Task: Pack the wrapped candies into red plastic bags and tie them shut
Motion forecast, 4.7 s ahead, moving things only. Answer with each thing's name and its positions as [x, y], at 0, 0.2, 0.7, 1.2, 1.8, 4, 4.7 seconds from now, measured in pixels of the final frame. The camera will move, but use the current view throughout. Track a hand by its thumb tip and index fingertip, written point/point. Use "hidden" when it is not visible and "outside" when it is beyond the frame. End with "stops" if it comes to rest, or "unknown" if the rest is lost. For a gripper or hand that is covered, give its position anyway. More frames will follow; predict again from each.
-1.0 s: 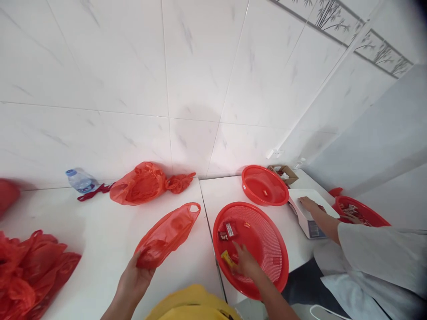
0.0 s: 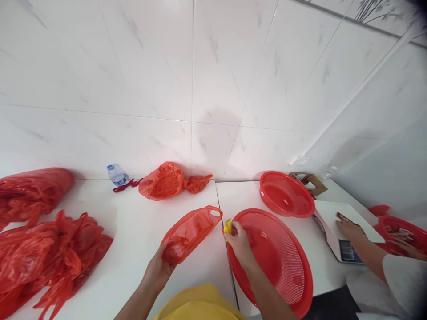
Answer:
red plastic bag: [191, 234] [189, 236] [190, 236] [190, 237] [189, 236] [182, 241] [182, 241]
yellow wrapped candy: [228, 227] [198, 228] [186, 242] [186, 242] [185, 243] [179, 248] [179, 249]
bunch of red wrapped candies: [243, 237] [243, 237] [243, 238] [243, 239] [232, 229] [186, 231] [187, 232]
small red and gold wrapped candy: [264, 235] [264, 235] [264, 235] [264, 235] [264, 235] [230, 245] hidden
right hand: [226, 233]/[226, 227] [203, 231]/[206, 219] unknown

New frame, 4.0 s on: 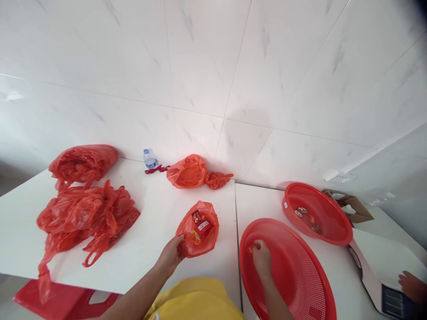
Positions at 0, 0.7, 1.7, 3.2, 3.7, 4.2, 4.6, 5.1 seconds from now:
red plastic bag: [198, 230] [198, 230] [196, 230] [201, 242] [208, 242] [220, 247] [217, 252] [209, 259]
bunch of red wrapped candies: [201, 222] [200, 224] [198, 226] [202, 236] hidden hidden hidden hidden
left hand: [186, 235]/[186, 234] [186, 236]/[186, 235] [181, 230]/[178, 231] [171, 255]/[171, 233] unknown
right hand: [254, 244]/[253, 242] [223, 222]/[222, 220] [216, 217]/[215, 219] [217, 252]/[221, 228] [229, 231]/[224, 229] [262, 223]/[255, 221] [247, 231]/[226, 223] [207, 238]/[209, 222]

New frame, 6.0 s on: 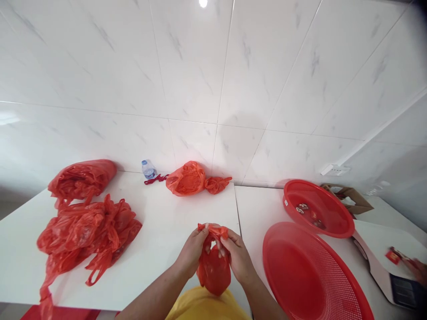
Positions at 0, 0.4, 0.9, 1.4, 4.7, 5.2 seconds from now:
red plastic bag: [214, 265] [211, 257] [215, 262] [228, 244] hidden hidden
left hand: [212, 224]/[215, 237] [212, 226]/[206, 230] [219, 240]/[213, 242] [215, 249]/[213, 259] [192, 190]/[194, 185] [198, 176]/[197, 170]
right hand: [221, 232]/[212, 234] [214, 243]/[214, 229] [221, 239]/[217, 231] [234, 221]/[233, 217] unknown

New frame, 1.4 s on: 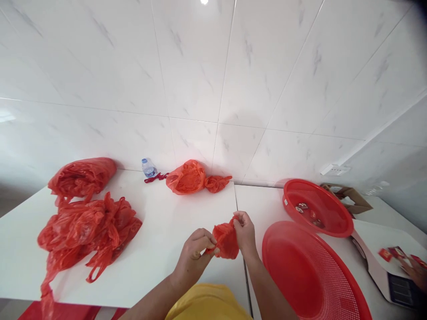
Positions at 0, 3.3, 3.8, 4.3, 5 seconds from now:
red plastic bag: hidden hidden hidden [189, 173] [200, 223]
left hand: [214, 247]/[211, 257] [191, 189]/[193, 183] [197, 175]/[196, 169] [190, 189]/[188, 179] [184, 217]/[188, 214]

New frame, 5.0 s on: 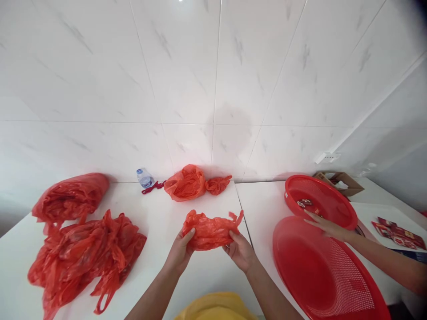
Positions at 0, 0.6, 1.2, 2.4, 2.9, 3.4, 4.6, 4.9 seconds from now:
red plastic bag: [211, 231] [219, 227] [212, 238] [219, 251] [213, 262] [220, 249] [220, 259] [216, 250]
left hand: [194, 227]/[197, 223] [182, 232]/[176, 228] [204, 240]/[204, 243] [190, 260]/[194, 255] [207, 251]/[210, 236] [192, 253]/[193, 250] [205, 246]/[205, 259] [197, 243]/[199, 252]
right hand: [230, 228]/[226, 226] [255, 220]/[253, 216] [211, 266]/[205, 254] [237, 234]/[237, 236] unknown

